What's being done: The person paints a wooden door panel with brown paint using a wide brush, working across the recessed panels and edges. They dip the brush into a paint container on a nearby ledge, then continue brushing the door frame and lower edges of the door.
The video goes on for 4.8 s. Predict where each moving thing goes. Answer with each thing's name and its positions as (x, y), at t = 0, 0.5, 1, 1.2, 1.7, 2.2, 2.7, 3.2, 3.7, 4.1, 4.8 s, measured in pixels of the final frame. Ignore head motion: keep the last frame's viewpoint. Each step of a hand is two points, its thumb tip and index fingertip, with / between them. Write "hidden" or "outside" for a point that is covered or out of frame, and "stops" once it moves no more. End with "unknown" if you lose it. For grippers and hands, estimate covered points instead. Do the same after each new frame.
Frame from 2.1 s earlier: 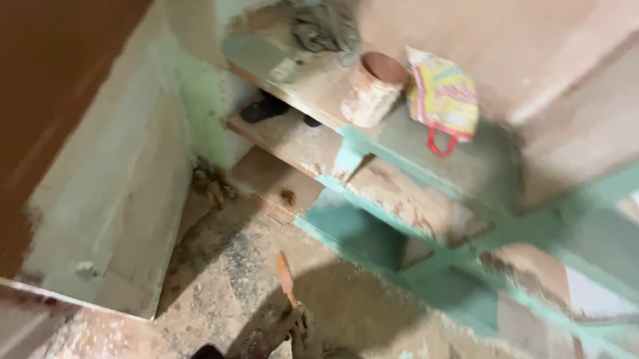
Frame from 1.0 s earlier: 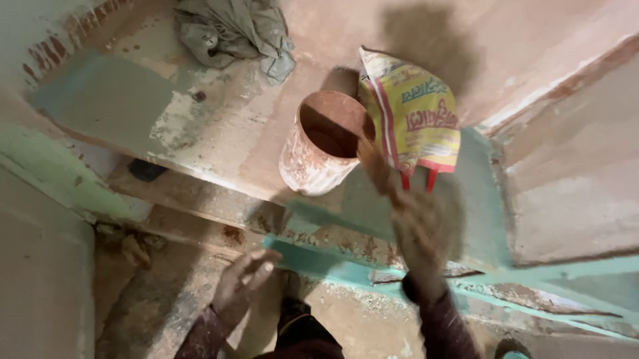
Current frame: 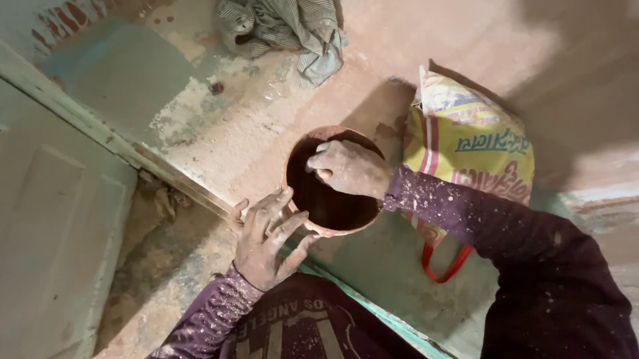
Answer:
wide paintbrush with wooden handle: (313, 168) (331, 195) (413, 156) (420, 162) (447, 168) (445, 165) (430, 210) (451, 207) (439, 159) (450, 130) (155, 254)
left hand: (309, 242)/(303, 212) (310, 238)/(309, 215) (309, 238)/(308, 217) (309, 236)/(307, 216) (308, 232)/(307, 214) (310, 233)/(308, 212) (309, 232)/(307, 213) (310, 230)/(307, 208) (308, 228)/(303, 203) (306, 232)/(302, 197) outside
right hand: (320, 174)/(316, 170) (334, 207)/(326, 200) (424, 144)/(419, 136) (432, 151)/(428, 144) (460, 157)/(457, 158) (453, 174)/(453, 169) (456, 242)/(437, 231) (480, 231)/(456, 213) (471, 141)/(462, 127) (452, 111)/(448, 96) (173, 273)/(168, 263)

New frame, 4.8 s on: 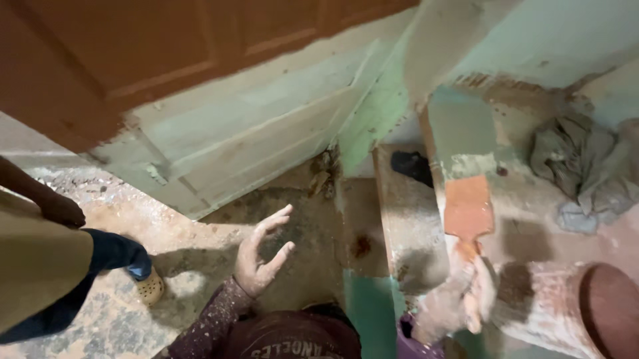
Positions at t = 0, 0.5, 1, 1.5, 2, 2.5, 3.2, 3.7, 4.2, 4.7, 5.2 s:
wide paintbrush with wooden handle: (469, 246) (317, 159) (208, 180) (140, 197) (158, 187) (168, 182) (162, 207) (179, 198) (155, 194) (174, 182) (162, 185)
left hand: (288, 246)/(284, 218) (183, 196)/(172, 180) (87, 173)/(65, 163) (73, 158)/(77, 140) (66, 163)/(71, 140) (64, 189)/(70, 172) (164, 218)/(168, 216) (181, 202)/(163, 210) (78, 185)/(81, 187) (77, 186)/(80, 185) (81, 190)/(82, 188)
right hand: (464, 266)/(473, 259) (312, 176)/(315, 170) (212, 202)/(210, 194) (141, 222)/(141, 216) (154, 209)/(156, 205) (159, 205)/(164, 201) (154, 233)/(150, 222) (196, 220)/(190, 211) (166, 209)/(164, 194) (176, 203)/(181, 185) (169, 206)/(173, 187)

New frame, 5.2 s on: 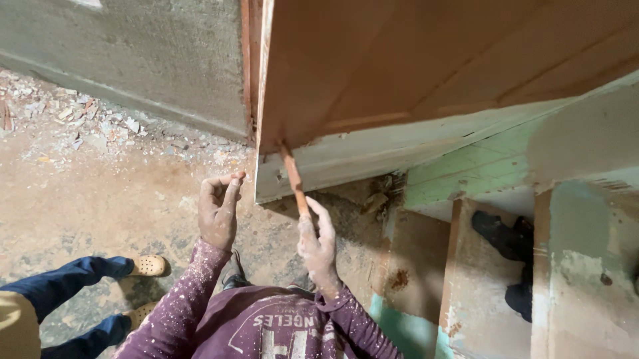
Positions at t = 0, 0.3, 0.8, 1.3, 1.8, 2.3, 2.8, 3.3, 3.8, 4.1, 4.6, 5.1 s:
wide paintbrush with wooden handle: (301, 199) (314, 194) (325, 190) (282, 197) (307, 194) (286, 196) (293, 203) (307, 195) (312, 195) (317, 195) (333, 189) (329, 191)
left hand: (234, 183)/(233, 180) (241, 188)/(240, 185) (238, 195)/(237, 192) (231, 198)/(230, 195) (241, 192)/(241, 189) (233, 183)/(236, 182) (241, 182)/(242, 178) (238, 192)/(239, 189) (234, 200)/(236, 196) (237, 198)/(239, 196) (241, 193)/(242, 191) (242, 193)/(244, 189)
right hand: (303, 222)/(307, 202) (312, 216)/(317, 197) (323, 211)/(327, 191) (285, 219)/(285, 199) (305, 215)/(308, 196) (291, 223)/(292, 203) (297, 218)/(301, 199) (307, 214)/(311, 195) (315, 213)/(315, 196) (316, 211)/(318, 196) (329, 207)/(332, 191) (328, 211)/(331, 194)

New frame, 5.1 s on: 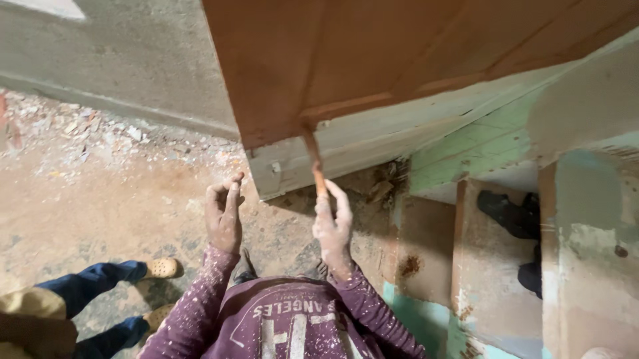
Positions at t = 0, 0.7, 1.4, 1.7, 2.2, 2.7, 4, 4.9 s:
wide paintbrush with wooden handle: (319, 179) (320, 178) (270, 191) (284, 191) (325, 178) (314, 173) (333, 173) (344, 172)
left hand: (233, 187)/(235, 183) (231, 189)/(234, 185) (216, 194)/(219, 190) (221, 191)/(224, 188) (228, 188)/(231, 185) (230, 193)/(234, 188) (236, 194)/(241, 189) (235, 195)/(236, 192)
right hand: (319, 199)/(323, 182) (322, 199)/(324, 182) (278, 210)/(278, 193) (286, 211)/(287, 195) (325, 197)/(328, 178) (319, 196)/(321, 179) (335, 192)/(336, 176) (339, 188)/(342, 173)

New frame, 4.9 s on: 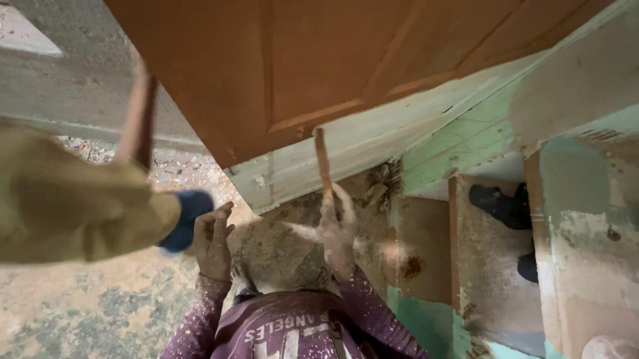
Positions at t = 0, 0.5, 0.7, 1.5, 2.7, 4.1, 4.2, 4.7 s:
wide paintbrush with wooden handle: (326, 183) (333, 183) (304, 189) (297, 187) (321, 196) (347, 182) (336, 191) (324, 194)
left hand: (220, 217)/(222, 214) (216, 219)/(220, 215) (219, 219)/(223, 215) (207, 200)/(209, 196) (199, 176)/(205, 162) (223, 185)/(227, 173) (226, 187)/(227, 174) (230, 191)/(231, 178)
right hand: (322, 200)/(324, 184) (328, 197)/(330, 183) (308, 205)/(308, 188) (309, 206)/(307, 189) (328, 216)/(329, 199) (350, 202)/(356, 188) (338, 210)/(344, 193) (331, 219)/(335, 199)

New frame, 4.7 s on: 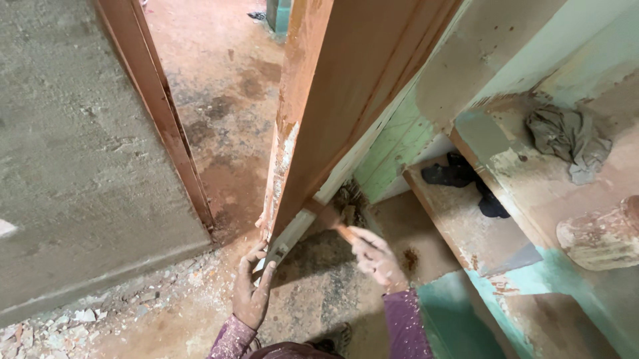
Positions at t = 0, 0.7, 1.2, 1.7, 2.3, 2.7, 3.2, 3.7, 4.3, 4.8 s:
wide paintbrush with wooden handle: (341, 229) (335, 236) (348, 220) (345, 225) (342, 227) (326, 250) (330, 250) (348, 226) (356, 223) (342, 235)
left hand: (272, 267)/(265, 256) (290, 278)/(282, 267) (295, 280)/(284, 268) (297, 279)/(281, 256) (300, 281)/(286, 260) (294, 280)/(286, 269) (291, 280)/(284, 268) (286, 279)/(285, 277) stops
right hand: (360, 244)/(351, 228) (352, 247)/(342, 234) (355, 228)/(349, 217) (355, 234)/(346, 219) (354, 239)/(347, 228) (343, 261)/(331, 250) (346, 262)/(336, 249) (358, 239)/(351, 225) (364, 232)/(359, 220) (357, 247)/(352, 232)

